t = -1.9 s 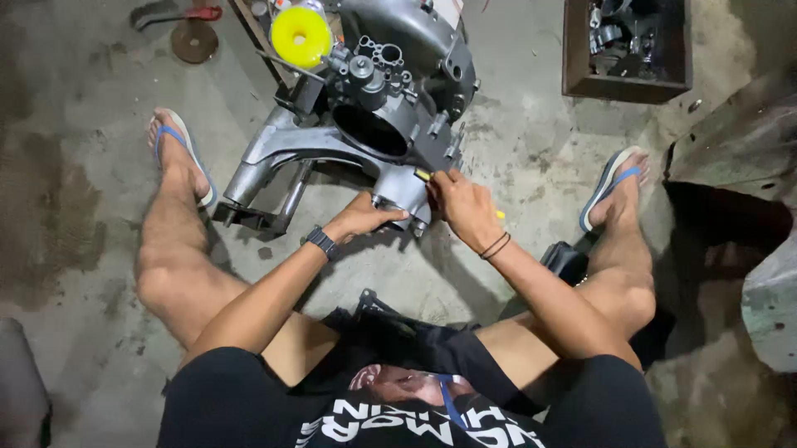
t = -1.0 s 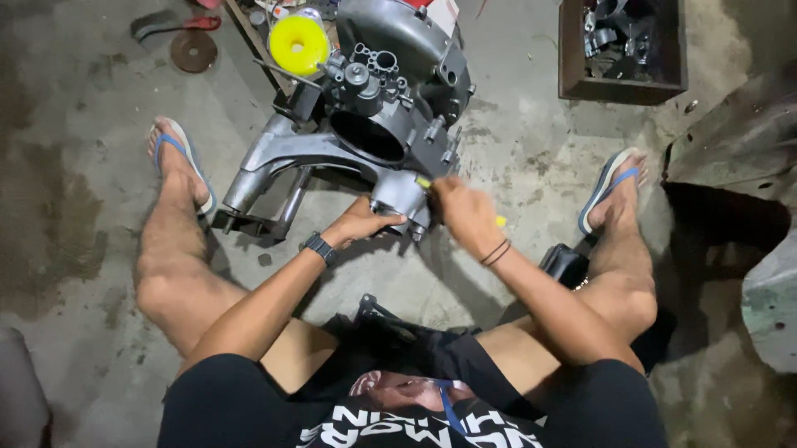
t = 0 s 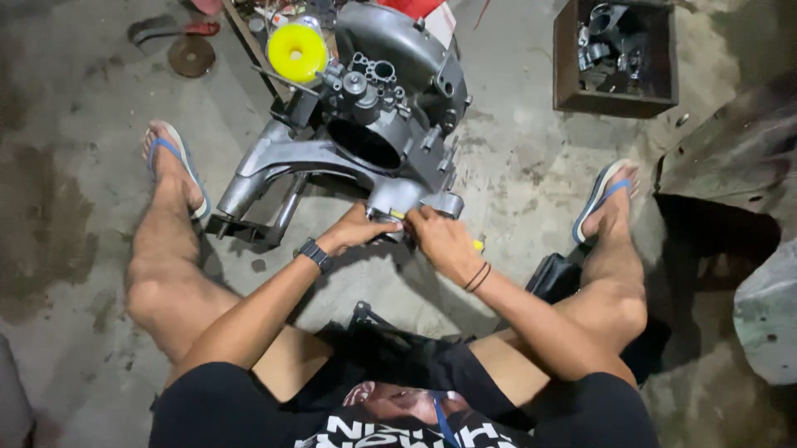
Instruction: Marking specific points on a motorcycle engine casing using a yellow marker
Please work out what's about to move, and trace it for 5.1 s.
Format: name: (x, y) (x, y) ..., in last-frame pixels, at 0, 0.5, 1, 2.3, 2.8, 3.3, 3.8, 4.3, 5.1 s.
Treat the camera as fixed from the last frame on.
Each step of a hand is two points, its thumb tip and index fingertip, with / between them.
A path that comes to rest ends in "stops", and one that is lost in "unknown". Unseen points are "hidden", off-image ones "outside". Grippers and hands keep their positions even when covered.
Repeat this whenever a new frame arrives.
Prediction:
yellow-handled brush: (400, 215) (412, 199) (418, 183) (395, 213) (406, 188) (401, 188) (384, 208) (381, 207) (409, 196)
left hand: (406, 231)/(382, 216) (409, 227)/(374, 188) (403, 237)/(391, 211) stops
right hand: (423, 227)/(413, 223) (436, 214)/(426, 211) (438, 197)/(429, 191) (418, 227)/(405, 223) (424, 201)/(414, 198) (419, 201)/(411, 199) (396, 224)/(395, 217) (403, 219)/(391, 216) (429, 208)/(419, 204)

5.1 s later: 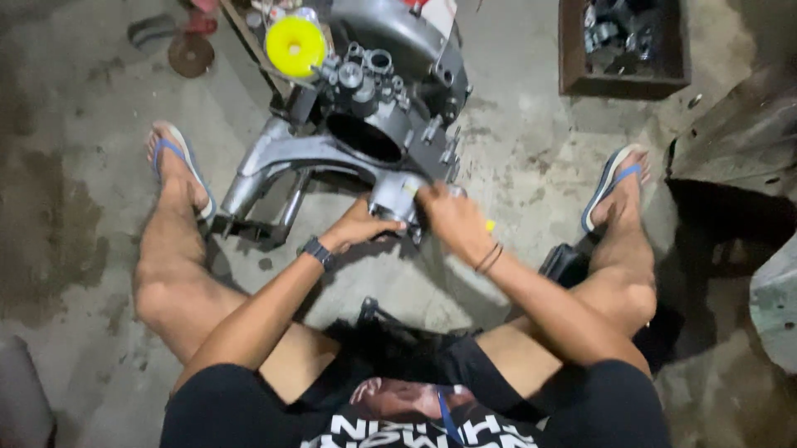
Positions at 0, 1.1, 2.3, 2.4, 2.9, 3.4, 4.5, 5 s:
yellow-handled brush: (412, 190) (425, 179) (427, 187) (420, 198) (424, 183) (430, 197) (420, 225) (428, 218)
left hand: (410, 228)/(390, 207) (409, 225)/(391, 206) (414, 229)/(389, 202) (413, 228)/(389, 202) (414, 230)/(391, 204) (403, 228)/(373, 204) (398, 232)/(369, 226) (400, 225)/(384, 233)
right hand: (432, 202)/(422, 198) (438, 189)/(437, 185) (432, 196)/(443, 196) (433, 206)/(435, 208) (438, 193)/(442, 193) (438, 208)/(444, 203) (456, 242)/(436, 228) (463, 239)/(440, 220)

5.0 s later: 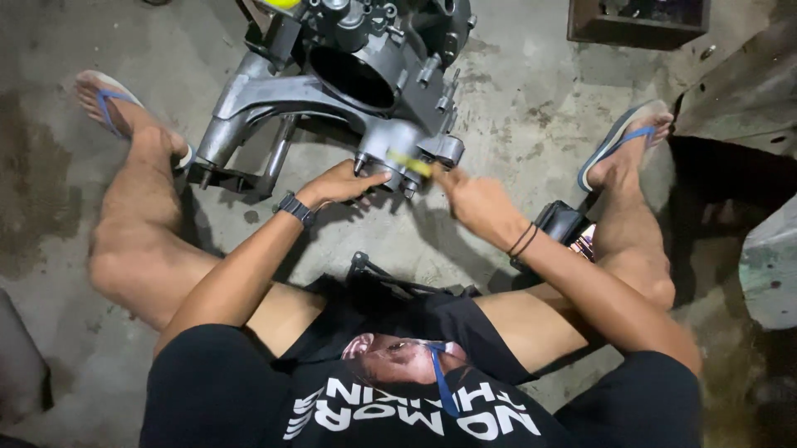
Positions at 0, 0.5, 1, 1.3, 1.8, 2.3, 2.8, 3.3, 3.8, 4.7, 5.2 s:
yellow-handled brush: (420, 168) (433, 153) (431, 134) (429, 134) (425, 154) (410, 170) (422, 139) (415, 132) (416, 151) (431, 136) (430, 142)
left hand: (389, 175)/(372, 185) (391, 176)/(373, 183) (393, 182)/(369, 187) (404, 183)/(373, 189) (401, 186)/(373, 191) stops
right hand: (456, 191)/(433, 171) (467, 181)/(460, 169) (466, 156)/(446, 135) (465, 155)/(443, 133) (458, 174)/(442, 162) (443, 194)/(421, 174) (451, 164)/(436, 143) (443, 157)/(427, 136) (447, 170)/(430, 158) (464, 158)/(442, 139) (462, 164)/(445, 145)

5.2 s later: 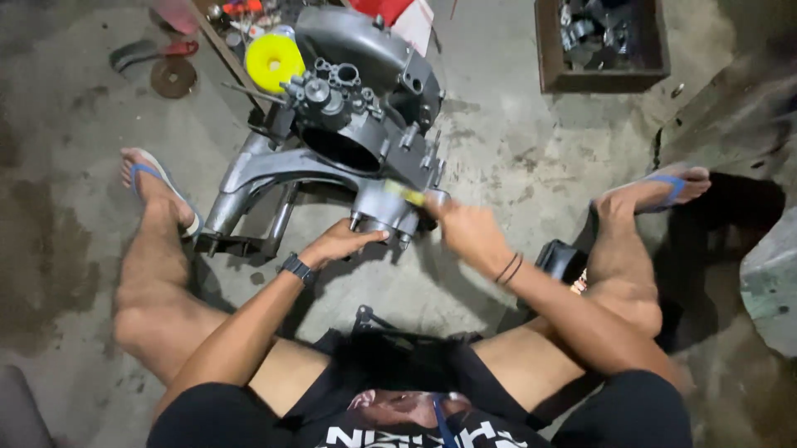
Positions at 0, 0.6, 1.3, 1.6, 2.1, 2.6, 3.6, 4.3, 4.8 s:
yellow-handled brush: (415, 198) (422, 195) (405, 224) (402, 226) (404, 220) (418, 194) (403, 214) (396, 221) (392, 216)
right hand: (446, 215)/(429, 199) (456, 211)/(432, 192) (440, 241)/(414, 223) (438, 242)/(413, 226) (433, 234)/(418, 223) (444, 213)/(429, 197) (430, 231)/(413, 218) (425, 235)/(411, 224) (420, 232)/(407, 223)

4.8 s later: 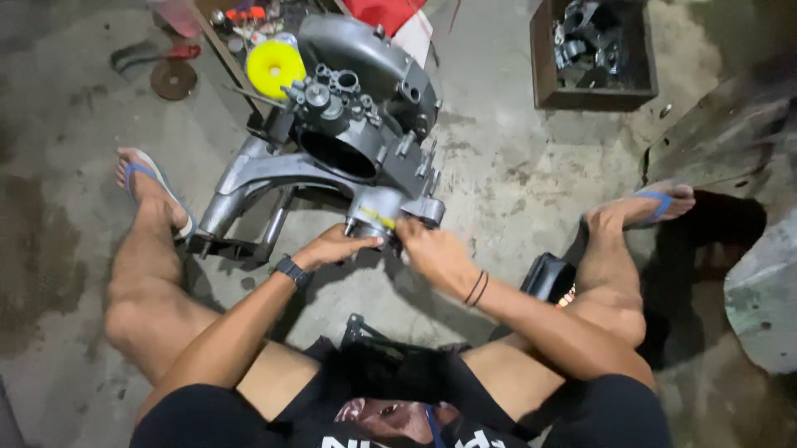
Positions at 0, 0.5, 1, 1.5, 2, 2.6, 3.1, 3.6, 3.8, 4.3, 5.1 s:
yellow-handled brush: (386, 223) (384, 202) (381, 195) (407, 201) (389, 233) (409, 203) (401, 217) (385, 231) (402, 206) (407, 202) (395, 216)
right hand: (413, 239)/(401, 230) (411, 219)/(398, 209) (407, 208)/(397, 203) (435, 216)/(420, 208) (417, 244)/(404, 237) (436, 222)/(420, 207) (428, 232)/(409, 219) (418, 246)/(397, 233) (430, 221)/(419, 213) (437, 221)/(423, 210) (426, 233)/(408, 222)

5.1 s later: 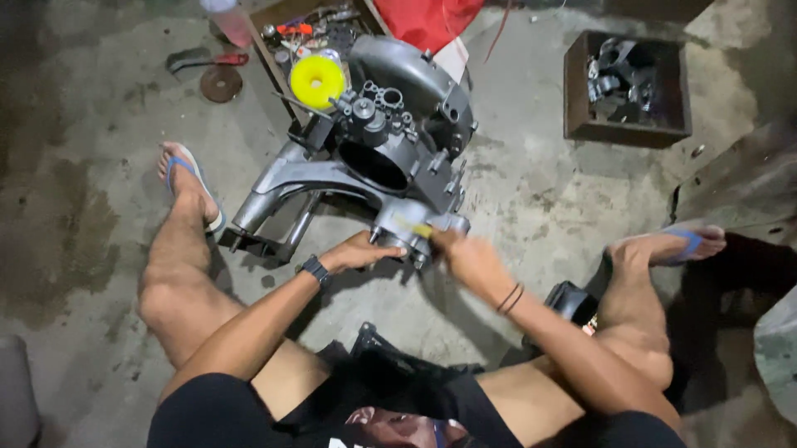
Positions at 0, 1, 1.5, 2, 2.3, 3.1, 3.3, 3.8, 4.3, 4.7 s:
yellow-handled brush: (422, 230) (436, 217) (430, 229) (422, 247) (422, 247) (438, 223) (430, 241) (425, 254) (440, 229) (430, 249)
right hand: (451, 250)/(434, 238) (461, 240)/(447, 228) (458, 247)/(442, 232) (449, 263)/(431, 246) (452, 254)/(437, 244) (458, 238)/(449, 229) (449, 255)/(442, 256) (447, 273)/(434, 257) (457, 249)/(450, 237) (453, 270)/(445, 261)

